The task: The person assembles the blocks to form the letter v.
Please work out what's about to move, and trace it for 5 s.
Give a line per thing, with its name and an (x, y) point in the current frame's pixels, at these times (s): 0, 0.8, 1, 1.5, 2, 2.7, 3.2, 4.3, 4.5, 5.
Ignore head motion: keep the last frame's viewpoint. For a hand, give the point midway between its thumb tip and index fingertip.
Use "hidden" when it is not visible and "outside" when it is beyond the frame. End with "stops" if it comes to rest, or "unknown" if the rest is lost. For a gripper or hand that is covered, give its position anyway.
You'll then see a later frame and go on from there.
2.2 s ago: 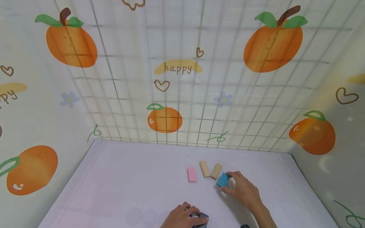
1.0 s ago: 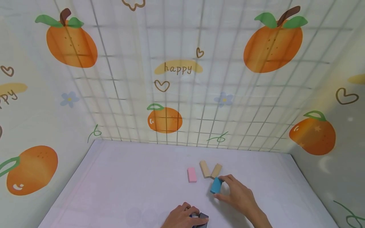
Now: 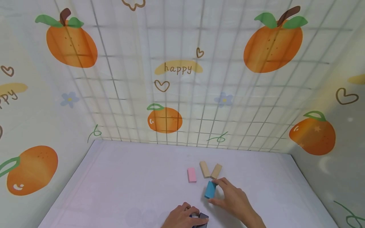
light blue block: (210, 190) (206, 194) (205, 196) (204, 198) (203, 201) (202, 201) (202, 203) (204, 203) stops
right hand: (220, 188) (216, 193) (215, 194) (215, 197) (215, 199) (214, 198) (213, 200) (214, 201) stops

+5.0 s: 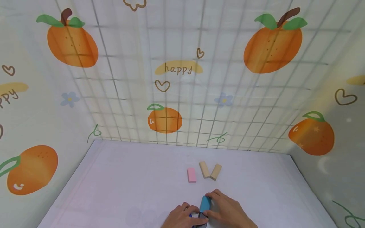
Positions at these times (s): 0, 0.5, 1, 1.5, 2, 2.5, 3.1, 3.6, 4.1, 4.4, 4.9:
right hand: (215, 202) (215, 201) (216, 201) (216, 202) (217, 200) (222, 192) (227, 183) (230, 177) (232, 174) stops

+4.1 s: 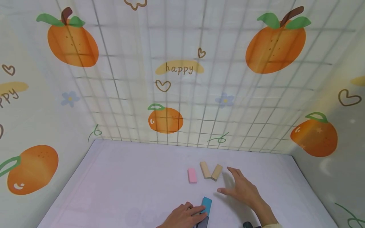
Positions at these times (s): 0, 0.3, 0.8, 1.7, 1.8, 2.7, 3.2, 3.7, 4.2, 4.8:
plain wooden block: (217, 172) (217, 172) (217, 172) (217, 172) (217, 172) (217, 171) (217, 172) (218, 172) (217, 175) (215, 180)
right hand: (232, 175) (232, 174) (233, 173) (229, 171) (229, 171) (227, 170) (226, 170) (227, 170) (226, 172) (224, 177)

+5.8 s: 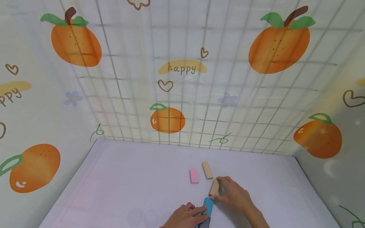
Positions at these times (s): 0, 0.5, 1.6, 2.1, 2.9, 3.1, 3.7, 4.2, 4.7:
left hand: (218, 222) (218, 221) (218, 221) (218, 221) (218, 221) (218, 222) (218, 218) (211, 211) (205, 201)
right hand: (223, 184) (223, 186) (223, 187) (223, 186) (223, 186) (223, 186) (224, 186) (222, 193) (219, 199)

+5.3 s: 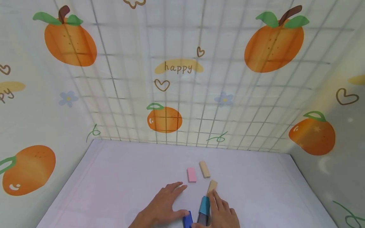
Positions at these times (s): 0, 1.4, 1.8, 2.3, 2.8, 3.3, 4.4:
left hand: (199, 194) (198, 179) (198, 174) (199, 171) (199, 170) (201, 168) (203, 169)

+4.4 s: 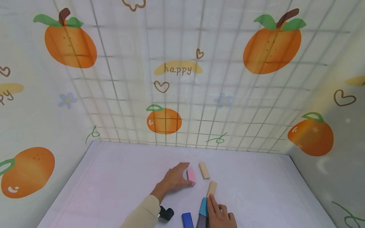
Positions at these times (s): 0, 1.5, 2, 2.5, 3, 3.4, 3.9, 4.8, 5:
pink block: (192, 175) (190, 175) (190, 174) (189, 175) (190, 178) (189, 181) (189, 185) (186, 197) (186, 197)
left hand: (202, 170) (203, 172) (202, 171) (201, 172) (202, 175) (202, 178) (202, 182) (200, 193) (200, 194)

